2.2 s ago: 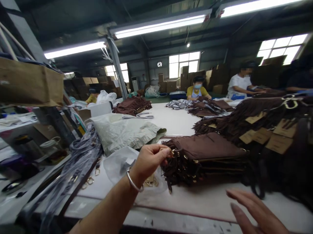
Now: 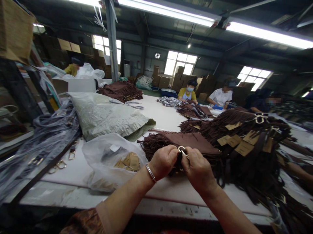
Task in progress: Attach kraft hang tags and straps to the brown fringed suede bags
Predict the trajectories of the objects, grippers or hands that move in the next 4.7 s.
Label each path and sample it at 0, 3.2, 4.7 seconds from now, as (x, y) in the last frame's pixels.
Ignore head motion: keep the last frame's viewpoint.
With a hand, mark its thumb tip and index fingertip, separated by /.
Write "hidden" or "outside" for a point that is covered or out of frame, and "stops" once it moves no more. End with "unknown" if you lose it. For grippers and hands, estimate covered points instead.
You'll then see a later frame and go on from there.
brown strap with gold clasp: (183, 153) (194, 191) (194, 191)
kraft hang tag with string: hidden (151, 170) (198, 209)
left hand: (178, 155)/(180, 154) (159, 153)/(156, 151) (189, 205)/(187, 210)
right hand: (185, 156)/(183, 149) (198, 207)/(191, 180) (208, 216)/(191, 200)

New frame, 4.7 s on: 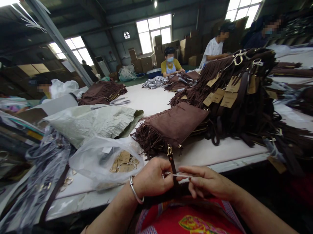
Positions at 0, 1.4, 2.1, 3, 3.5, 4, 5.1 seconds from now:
brown strap with gold clasp: (173, 166) (173, 166) (167, 170) (160, 156) (162, 159) (159, 186) (159, 186)
kraft hang tag with string: (182, 176) (172, 168) (185, 180) (175, 169) (174, 167) (173, 165) (178, 175)
left hand: (172, 176)/(171, 181) (172, 167)/(169, 177) (168, 151)/(168, 154) (164, 151)/(165, 147) (162, 141)/(164, 148) (160, 153)/(162, 161) (169, 159)/(170, 160)

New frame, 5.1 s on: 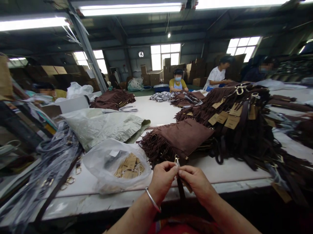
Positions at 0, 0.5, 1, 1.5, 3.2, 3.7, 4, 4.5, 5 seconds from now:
brown fringed suede bag: (181, 138) (181, 138) (181, 138) (181, 138) (185, 73) (196, 106) (189, 113) stops
brown strap with gold clasp: (180, 185) (180, 185) (180, 185) (180, 185) (187, 96) hidden hidden hidden hidden
kraft hang tag with string: (188, 185) (183, 184) (186, 184) (180, 167) hidden hidden hidden hidden hidden
brown fringed suede bag: hidden hidden hidden hidden (183, 128) (183, 128) (183, 128) (180, 131) (177, 132)
left hand: (180, 169)/(180, 171) (175, 170)/(174, 174) (189, 203)/(195, 190) (180, 171)/(181, 172) (193, 80)/(190, 81) (197, 105)/(199, 104) (186, 109)/(189, 106) (155, 139)/(158, 132) (158, 143)/(159, 141)
right hand: (177, 171)/(175, 175) (181, 172)/(178, 170) (184, 167)/(181, 163) (201, 168)/(194, 156) unknown

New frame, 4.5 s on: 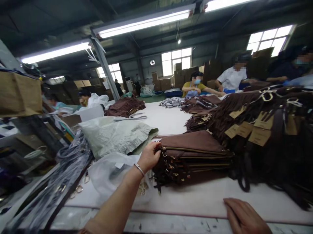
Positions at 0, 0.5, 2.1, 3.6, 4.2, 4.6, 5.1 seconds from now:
kraft hang tag with string: hidden hidden (131, 179) (128, 173) outside (185, 204) (182, 202)
left hand: (159, 152)/(162, 145) (162, 156)/(164, 154) (133, 169)/(132, 175) (129, 168)/(128, 168) outside (186, 201)/(190, 202) (183, 206)/(185, 202)

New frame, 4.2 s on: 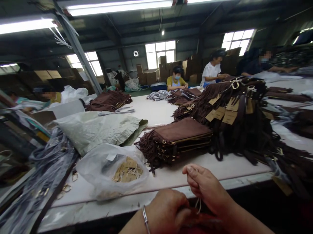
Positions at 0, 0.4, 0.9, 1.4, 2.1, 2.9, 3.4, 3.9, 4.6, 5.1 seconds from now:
kraft hang tag with string: (197, 205) (178, 175) (177, 174) (177, 177) (175, 160) (181, 167) (186, 171) (173, 170) (176, 170) (174, 161)
left hand: (186, 212)/(187, 215) (178, 171)/(181, 172) (175, 176)/(177, 173) (173, 177)/(176, 171) (166, 159)/(166, 166) (164, 145)/(165, 147) (160, 158)/(161, 161) (167, 171)/(168, 177) (161, 154)/(161, 156) (162, 162)/(165, 162)
right hand: (188, 166)/(185, 173) (176, 172)/(173, 177) (177, 176)/(169, 171) (170, 182)/(168, 158) (171, 158)/(168, 159) (163, 146)/(163, 147) (168, 162)/(168, 159) (163, 158)/(164, 162) (166, 157)/(166, 161) (173, 155)/(169, 151)

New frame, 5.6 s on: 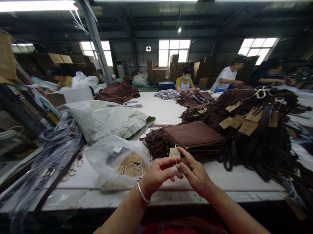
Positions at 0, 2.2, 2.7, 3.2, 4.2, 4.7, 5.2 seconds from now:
kraft hang tag with string: (175, 155) (180, 166) (180, 166) (180, 166) hidden hidden hidden
brown strap with gold clasp: hidden (124, 140) (122, 140) (164, 157) (186, 174) (187, 165) (183, 153)
left hand: (178, 168)/(183, 162) (131, 131)/(128, 130) (128, 134)/(125, 135) (164, 146)/(161, 150) (186, 162)/(183, 173) (181, 157)/(181, 167) (176, 150)/(177, 152)

